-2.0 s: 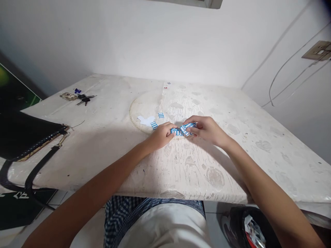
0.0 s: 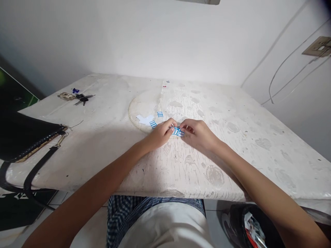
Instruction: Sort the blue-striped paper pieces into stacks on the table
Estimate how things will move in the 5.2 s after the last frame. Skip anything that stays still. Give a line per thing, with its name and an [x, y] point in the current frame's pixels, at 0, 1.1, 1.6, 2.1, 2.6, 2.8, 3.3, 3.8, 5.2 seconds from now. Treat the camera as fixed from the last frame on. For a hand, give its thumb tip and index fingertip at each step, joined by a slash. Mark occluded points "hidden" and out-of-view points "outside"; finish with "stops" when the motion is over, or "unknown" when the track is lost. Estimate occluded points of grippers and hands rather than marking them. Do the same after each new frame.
left hand: [173, 129]/[176, 130] [174, 132]/[176, 128] [174, 133]/[176, 126] [174, 132]/[177, 129] [170, 133]/[174, 133] [169, 135]/[173, 133] stops
right hand: [185, 131]/[180, 131] [183, 132]/[178, 129] [182, 131]/[177, 130] [182, 133]/[176, 131] [181, 131]/[179, 125] [178, 119]/[175, 118] [146, 126]/[139, 118] [145, 126]/[134, 119] [149, 116]/[143, 115]

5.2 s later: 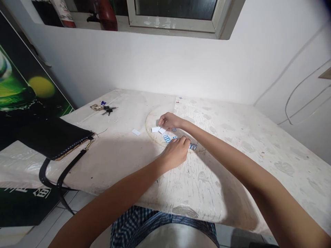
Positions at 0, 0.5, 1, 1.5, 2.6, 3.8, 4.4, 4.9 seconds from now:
stack of blue-striped paper pieces: [192, 147] [191, 145] [188, 143] [193, 148] [167, 171] stops
blue-striped paper piece: [167, 138] [167, 138] [167, 138] [167, 138] [175, 148] [169, 171] hidden hidden
white-backed paper piece: [162, 130] [188, 130] hidden hidden hidden hidden hidden hidden
left hand: [184, 148]/[188, 147] [187, 145]/[190, 143] [184, 146]/[191, 142] [186, 149]/[191, 148] [162, 173]/[166, 169] [165, 173]/[169, 165] [167, 181]/[170, 167] [164, 177]/[171, 168]
right hand: [166, 127]/[160, 126] [192, 131]/[188, 125] [199, 148]/[193, 151] [198, 133]/[190, 133] [179, 148]/[179, 149] [178, 174]/[177, 177] [177, 174]/[170, 178] [158, 141]/[150, 144]

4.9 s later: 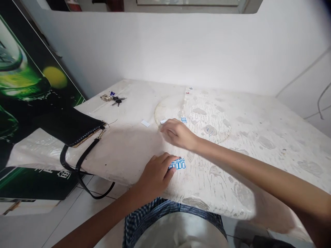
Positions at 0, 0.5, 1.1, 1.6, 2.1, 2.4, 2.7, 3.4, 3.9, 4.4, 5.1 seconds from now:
white-backed paper piece: [145, 123] [149, 127] [155, 134] hidden hidden hidden hidden hidden hidden hidden hidden
left hand: [174, 168]/[181, 160] [173, 169]/[180, 162] [174, 171]/[177, 162] [173, 171]/[177, 162] [178, 175]/[180, 161] [173, 167]/[175, 166] [173, 167]/[175, 167] [175, 170]/[173, 169] [172, 168]/[179, 163] [173, 169]/[178, 164] [175, 175]/[177, 167]

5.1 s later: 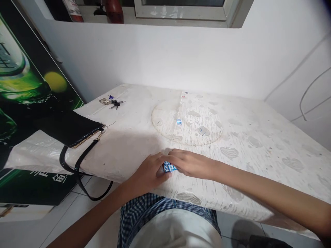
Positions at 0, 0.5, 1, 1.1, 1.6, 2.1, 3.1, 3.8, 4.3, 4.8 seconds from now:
small blue-striped paper piece: [179, 122] [179, 121] [179, 119] [181, 128] hidden hidden hidden hidden hidden hidden
left hand: [170, 172]/[172, 164] [169, 167]/[173, 161] [167, 164]/[171, 158] [167, 164]/[171, 158] [169, 171]/[173, 162] [169, 167]/[174, 164] [170, 167]/[171, 160] [167, 165]/[165, 164] [167, 162]/[166, 165] [171, 166]/[170, 166]
right hand: [176, 163]/[159, 162] [182, 124]/[177, 120] [178, 123]/[174, 121] [179, 132]/[175, 130] [171, 167]/[178, 166] [177, 166]/[172, 159] [178, 165]/[171, 163] [178, 166]/[172, 165] [179, 167]/[169, 166] [177, 165]/[168, 159]

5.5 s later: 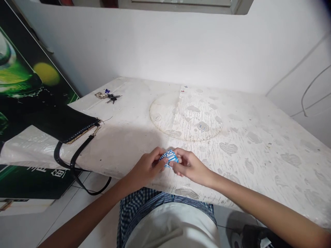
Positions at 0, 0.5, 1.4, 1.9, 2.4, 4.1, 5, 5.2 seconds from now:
stack of blue-striped paper pieces: [170, 158] [169, 156] [169, 151] [177, 142] [191, 96] hidden [185, 110] [185, 110]
left hand: [168, 159]/[166, 162] [169, 160]/[167, 159] [161, 150]/[160, 155] [155, 143]/[156, 144] [173, 95]/[172, 98] unknown
right hand: [169, 164]/[169, 162] [171, 159]/[173, 157] [175, 154]/[173, 151] [185, 143]/[183, 138] [204, 97]/[204, 93] [217, 75]/[207, 77] [189, 116]/[186, 110] [187, 118]/[183, 110]

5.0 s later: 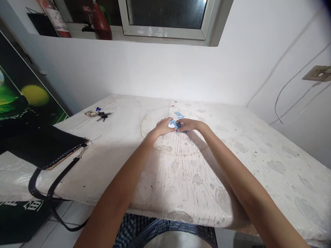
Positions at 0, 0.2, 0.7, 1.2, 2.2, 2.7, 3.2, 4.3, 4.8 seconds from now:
left hand: [175, 130]/[175, 120] [175, 130]/[179, 119] [170, 121]/[175, 116] [167, 114]/[168, 111] [163, 137]/[164, 133] [162, 123]/[168, 117] [170, 131]/[167, 118] [170, 133]/[171, 124] [168, 131]/[169, 128]
right hand: [179, 131]/[177, 125] [178, 133]/[174, 125] [184, 116]/[176, 114] [184, 116]/[181, 114] [176, 129]/[173, 125] [179, 127]/[174, 123] [180, 125]/[174, 125] [176, 120]/[171, 122] [174, 123]/[169, 124]

